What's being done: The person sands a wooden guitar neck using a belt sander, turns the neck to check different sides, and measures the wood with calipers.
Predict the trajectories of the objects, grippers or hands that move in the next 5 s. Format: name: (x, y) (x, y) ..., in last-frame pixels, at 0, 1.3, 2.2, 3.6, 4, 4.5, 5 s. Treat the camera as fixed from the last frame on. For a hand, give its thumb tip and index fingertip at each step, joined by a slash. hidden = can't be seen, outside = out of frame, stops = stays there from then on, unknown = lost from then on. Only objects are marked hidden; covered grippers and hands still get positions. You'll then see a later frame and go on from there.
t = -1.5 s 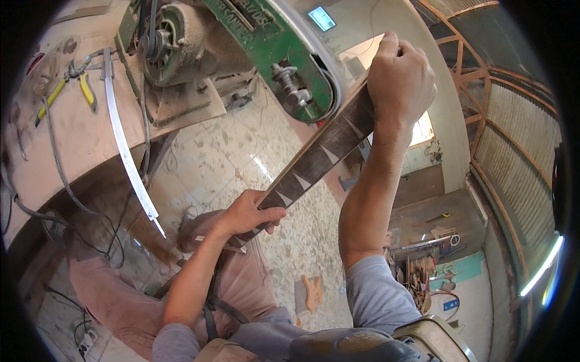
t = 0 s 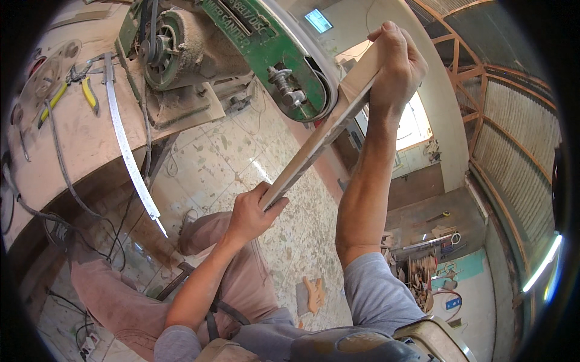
wooden guitar neck: (311, 151) (306, 152) (395, 191) (387, 79) (371, 60) (363, 60) (352, 80)
left hand: (286, 200)/(275, 194) (275, 204)/(258, 197) (404, 191)/(454, 182) (325, 180)/(300, 150) (334, 175)/(314, 144) (324, 165)/(328, 157) (322, 155)/(342, 164)
right hand: (393, 27)/(373, 37) (431, 57)/(390, 26) (389, 204)/(381, 191) (426, 55)/(400, 32) (407, 19)/(377, 11) (383, 16)/(372, 11) (363, 15)/(381, 7)

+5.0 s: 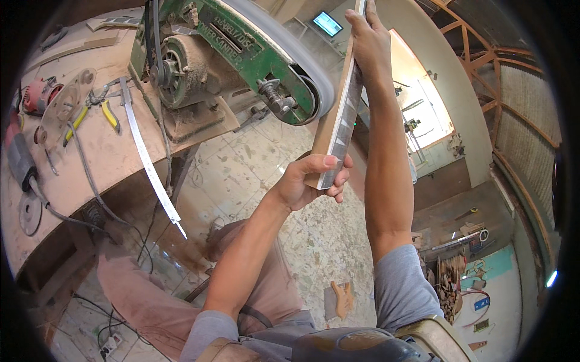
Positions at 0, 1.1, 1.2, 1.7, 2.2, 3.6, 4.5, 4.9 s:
wooden guitar neck: (351, 80) (355, 83) (357, 85) (358, 86) (360, 87) (364, 51) (356, 56) (350, 63)
left hand: (327, 156)/(351, 163) (315, 145)/(351, 164) (315, 145)/(351, 165) (307, 138)/(351, 166) (305, 137)/(351, 165) (351, 174)/(331, 154) (342, 170)/(341, 158) (333, 166)/(345, 164)
right hand: (352, 13)/(370, 1) (359, 23)/(377, 10) (360, 25)/(378, 14) (362, 27)/(383, 14) (365, 31)/(385, 19) (389, 1)/outside outside outside

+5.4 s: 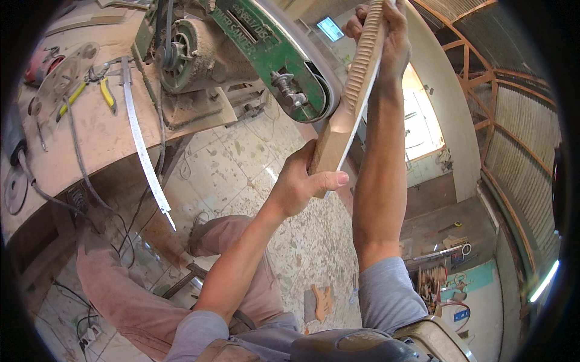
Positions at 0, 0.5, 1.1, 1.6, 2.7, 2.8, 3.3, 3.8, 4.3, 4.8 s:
wooden guitar neck: (364, 63) (374, 63) (366, 73) (365, 79) (386, 53) (384, 53) (380, 59) (378, 61) (375, 65) (367, 66)
left hand: (344, 174)/(335, 158) (345, 181)/(332, 152) (338, 173)/(341, 159) (325, 165)/(349, 172) (351, 181)/(327, 150) (351, 181)/(328, 153) (351, 182)/(334, 151) (347, 178)/(339, 156) (341, 176)/(341, 153) (333, 170)/(342, 161)
right hand: (399, 9)/outside (412, 12)/(384, 4) (390, 7)/outside (369, 11)/outside (416, 30)/(394, 13) (414, 29)/(393, 16) (404, 21)/(386, 12) (396, 24)/(388, 12) (386, 14)/outside (376, 13)/outside

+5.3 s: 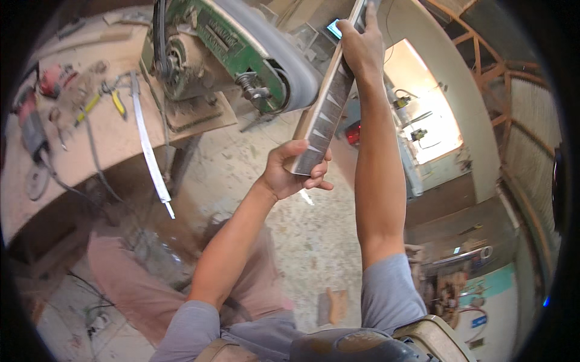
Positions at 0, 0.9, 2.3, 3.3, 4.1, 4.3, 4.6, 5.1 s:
wooden guitar neck: (340, 80) (314, 209) (311, 198) (216, 156) hidden hidden (77, 317) (123, 314)
long steel caliper: (147, 148) (147, 148) (147, 148) (147, 148) (144, 143) (156, 112) (154, 114) (129, 188)
left hand: (302, 140)/(331, 157) (281, 221)/(276, 207) (288, 226)/(273, 210) (231, 222)/(224, 209) (35, 279)/(22, 262) (68, 335)/(55, 322) (129, 352)/(119, 346) (173, 355)/(161, 348)
right hand: (349, 24)/(373, 8) (313, 190)/(300, 224) (368, 176)/(347, 165) (285, 160)/(248, 150) (147, 146)/(152, 149) (157, 140)/(163, 138) (189, 179)/(189, 184) (183, 208)/(177, 212)

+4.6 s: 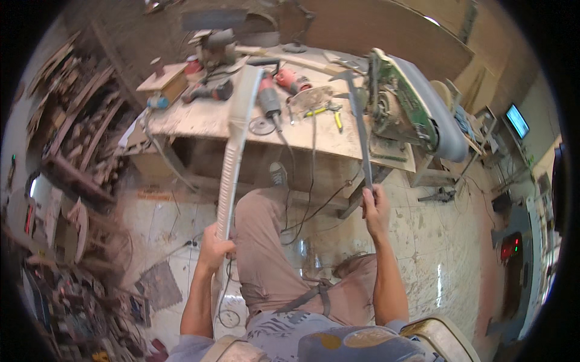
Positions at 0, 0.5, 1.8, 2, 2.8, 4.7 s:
wooden guitar neck: (227, 199) (259, 228) (289, 241) (284, 241) (269, 244) (253, 290)
long steel caliper: (362, 134) (334, 159) (346, 205) (343, 209) (326, 230) (303, 247)
left hand: (233, 246)/(230, 238) (255, 278)/(253, 269) (269, 284)/(272, 267) (267, 283)/(273, 265) (264, 270)/(264, 252) (251, 253)/(260, 251)
right hand: (366, 186)/(364, 191) (355, 194)/(349, 198) (339, 207)/(331, 201) (334, 209)/(326, 200) (296, 235)/(314, 230) (276, 263)/(296, 249)

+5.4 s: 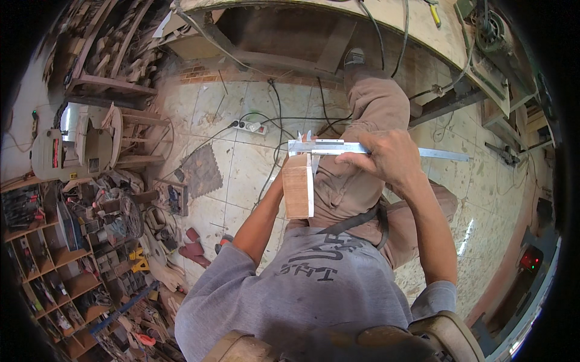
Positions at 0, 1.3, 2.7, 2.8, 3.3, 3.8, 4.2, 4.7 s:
wooden guitar neck: (297, 184) (298, 182) (299, 184) (300, 184) (298, 184) (301, 175) (321, 135) (370, 89)
long steel caliper: (377, 149) (378, 149) (377, 150) (377, 149) (376, 149) (375, 143) (448, 71) (443, 43)
left hand: (304, 143)/(315, 140) (305, 149)/(313, 136) (312, 152)/(315, 141) (309, 150)/(316, 140) (296, 149)/(310, 140) (315, 158)/(319, 144) (319, 160)/(319, 144) (346, 141)/(330, 124)
right hand: (341, 162)/(366, 150) (341, 162)/(370, 151) (340, 162)/(369, 152) (340, 162)/(369, 153) (338, 163)/(368, 153) (356, 146)/(365, 139) (444, 51)/(440, 46) (506, 45)/(462, 18)

